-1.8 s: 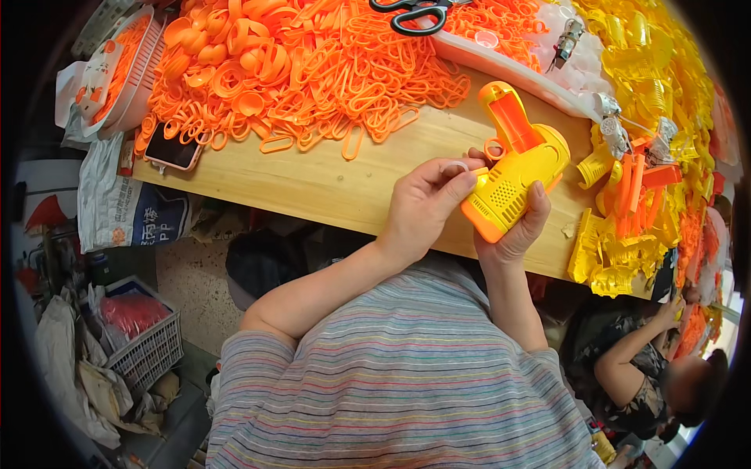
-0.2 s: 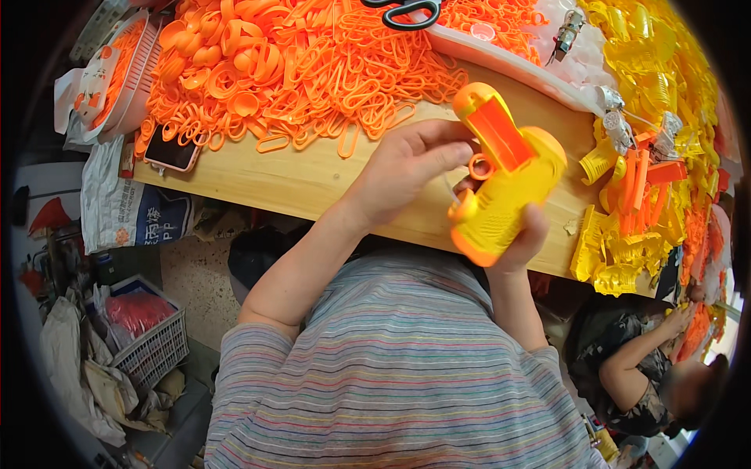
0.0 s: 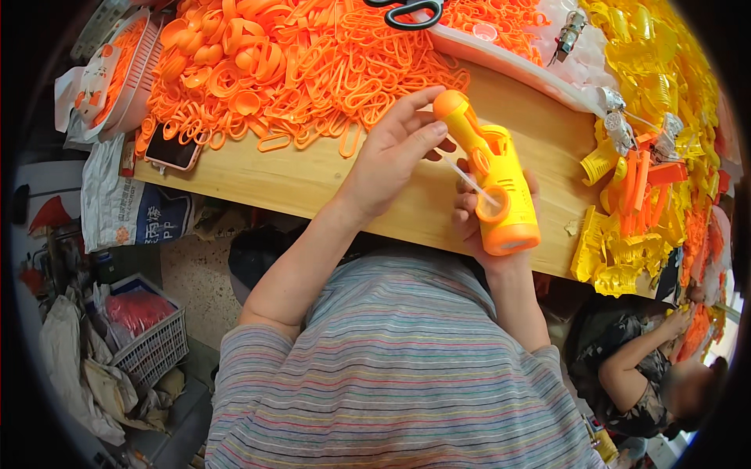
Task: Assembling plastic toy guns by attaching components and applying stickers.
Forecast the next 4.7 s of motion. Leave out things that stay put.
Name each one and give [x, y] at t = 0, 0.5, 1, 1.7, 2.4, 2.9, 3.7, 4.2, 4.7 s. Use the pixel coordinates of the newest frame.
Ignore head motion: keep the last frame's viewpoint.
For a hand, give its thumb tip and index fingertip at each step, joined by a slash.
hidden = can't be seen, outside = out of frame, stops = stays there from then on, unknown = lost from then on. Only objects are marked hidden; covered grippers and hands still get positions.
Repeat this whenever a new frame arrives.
yellow and orange toy gun: [495, 182] [477, 182] [466, 180] [457, 174] [448, 192] [444, 181] [425, 147] [438, 148] [438, 148]
orange oval plastic frame: hidden hidden hidden hidden hidden hidden hidden [357, 107] [333, 76]
left hand: [440, 126]/[446, 93] [430, 143]/[429, 97] [414, 166]/[407, 115] [404, 178]/[388, 135] [408, 189]/[390, 140] [398, 196]/[384, 151] [367, 108]/[356, 84] [358, 111]/[348, 103] [325, 90]/[323, 74]
right hand: [538, 172]/[472, 156] [506, 165]/[443, 173] [500, 158]/[439, 163] [514, 153]/[444, 150] [476, 230]/[465, 155] [474, 197]/[484, 146] [459, 159]/[454, 113] outside outside

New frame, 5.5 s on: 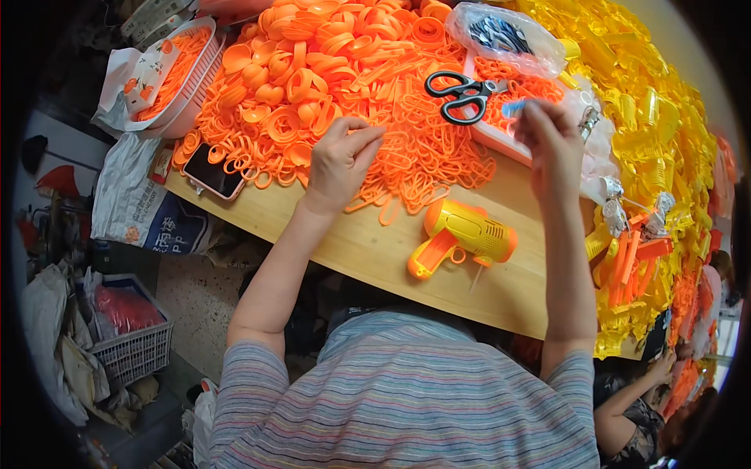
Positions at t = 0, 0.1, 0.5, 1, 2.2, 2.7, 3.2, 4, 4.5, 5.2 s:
yellow and orange toy gun: [462, 234] [462, 234] [462, 234] [462, 234] [462, 234] [470, 233] [464, 240] [479, 248] [441, 248] [450, 246]
blue printed sticker: [513, 108] [505, 158] [490, 217] [474, 236] [479, 236] [468, 226] [463, 234] [468, 240] hidden hidden
orange oval plastic frame: hidden hidden hidden hidden hidden hidden hidden hidden [356, 195] [410, 230]
left hand: [378, 141]/[381, 127] [381, 140]/[384, 126] [395, 149]/[397, 135] [450, 234]/[462, 219] [461, 246]/[474, 224] [454, 230]/[469, 216] [455, 239]/[466, 222] [452, 239]/[457, 220] [352, 209]/[350, 197] [393, 232]/[399, 224]
right hand: [531, 108]/[528, 101] [524, 153]/[522, 146] [509, 220]/[509, 212] [498, 239]/[498, 228] [500, 238]/[505, 232] [487, 239]/[496, 218] [479, 234]/[485, 228] [506, 257]/[538, 226] [430, 268]/[444, 213] [515, 45]/[511, 33]

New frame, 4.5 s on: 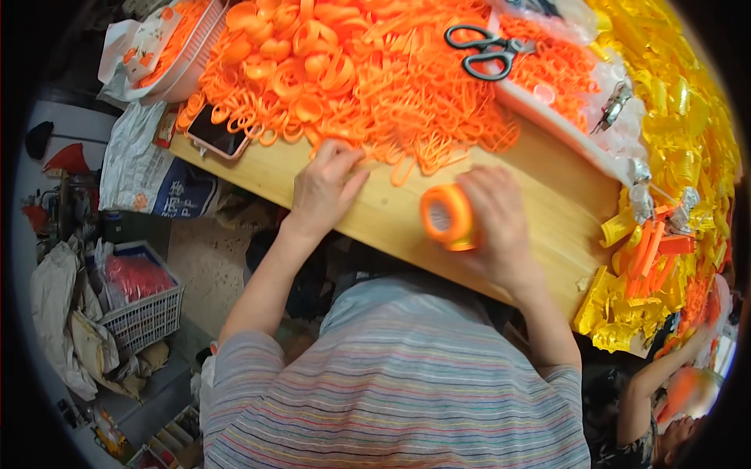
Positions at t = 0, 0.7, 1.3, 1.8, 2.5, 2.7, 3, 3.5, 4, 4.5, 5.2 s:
blue printed sticker: hidden hidden hidden [543, 9] [549, 14] [554, 18] [542, 39] [525, 166] [513, 191] [507, 192] [503, 192]
orange oval plastic frame: [366, 156] [423, 195] [422, 176] [428, 174] [425, 174] [419, 169] [430, 154] [506, 176] [510, 193] stops
left hand: [362, 170]/[360, 158] [404, 196]/[411, 188] [406, 183]/[411, 172] [407, 183]/[415, 173] [405, 182]/[413, 172] [401, 176]/[408, 164] [409, 160]/[412, 145] [486, 171]/[491, 158] [483, 184]/[496, 172] stops
right hand: [442, 237]/[460, 178] [541, 11]/outside outside [551, 3]/outside [552, 17]/[556, 4] [559, 14]/[564, 0] [552, 36]/[555, 23] [544, 174]/[552, 167] [535, 202]/[541, 190] [533, 201]/[532, 186] [529, 199]/[525, 184]

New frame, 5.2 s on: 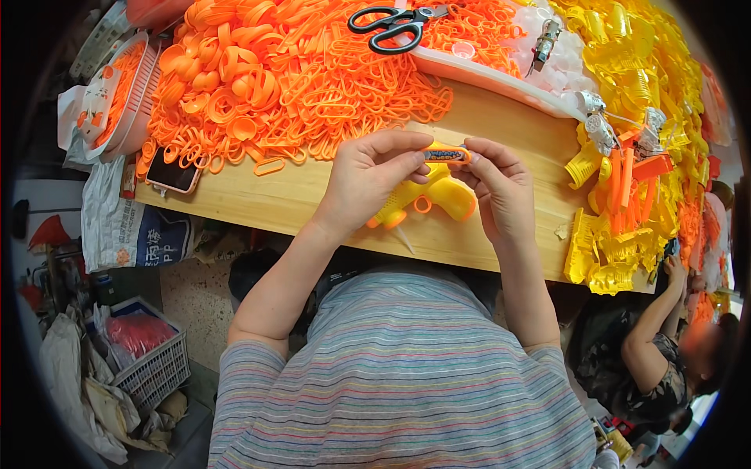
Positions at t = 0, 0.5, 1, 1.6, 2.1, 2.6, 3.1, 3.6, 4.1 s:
yellow and orange toy gun: [431, 190] [431, 190] [431, 190] [430, 184] [412, 184] [416, 180] [245, 267] hidden hidden
blue printed sticker: [444, 155] [444, 156] [441, 165] [425, 169] [417, 173] [416, 175] [232, 256] hidden hidden
orange oval plastic frame: [446, 155] [445, 156] [441, 166] [425, 170] [417, 174] [416, 176] [232, 256] hidden hidden
left hand: [418, 155]/[428, 139] [422, 159]/[430, 143] [427, 177]/[436, 154] [416, 181]/[422, 162] [397, 180]/[398, 164] [406, 202]/[396, 150] [234, 277]/[231, 258] [213, 205]/[217, 204] [279, 192]/[284, 192]
right hand: [474, 155]/[466, 141] [476, 156]/[470, 142] [466, 156]/[463, 144] [445, 169]/[439, 148] [435, 163]/[439, 156] [437, 163]/[439, 158] [481, 159]/[470, 158] [493, 171]/[487, 169] [524, 114]/[519, 115]

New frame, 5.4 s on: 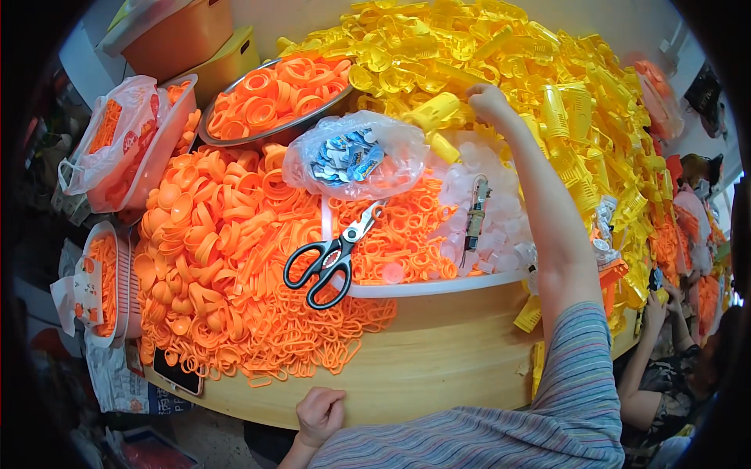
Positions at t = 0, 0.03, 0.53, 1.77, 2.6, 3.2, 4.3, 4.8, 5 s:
yellow toy gun half shell: hidden hidden hidden hidden hidden hidden [519, 108] [422, 358] [416, 356]
right hand: [468, 102]/[461, 94] [470, 101]/[464, 90] [505, 70]/[506, 66] [564, 121]/[592, 110] [424, 77]/[428, 31] [516, 192]/[517, 145] [551, 161]/[559, 151] [461, 399]/[460, 387] [484, 329]/[486, 319]

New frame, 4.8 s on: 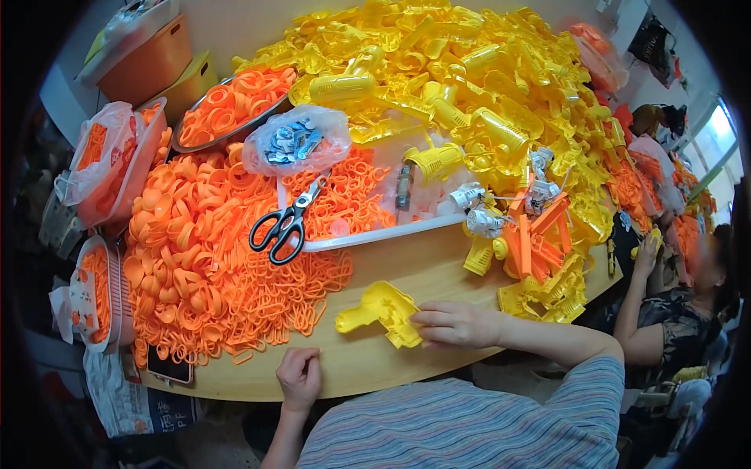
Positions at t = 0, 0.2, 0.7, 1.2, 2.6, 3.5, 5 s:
yellow toy gun half shell: [383, 312] [374, 307] [374, 307] [374, 307] [374, 307] [374, 307] [362, 326]
yellow toy gun half shell: hidden hidden hidden hidden [523, 126] [473, 280] [426, 293]
left hand: [311, 357]/[314, 353] [309, 359]/[312, 356] [311, 362]/[314, 356] [312, 363]/[314, 357] [427, 160]/[441, 144] [393, 189]/[385, 163] [355, 351]/[362, 348]
right hand: [428, 347]/[423, 332] [429, 269]/[425, 256] [414, 116]/[421, 114] [411, 63]/[419, 59] [546, 126]/[519, 112] [492, 284]/[463, 267] [489, 239]/[507, 209]

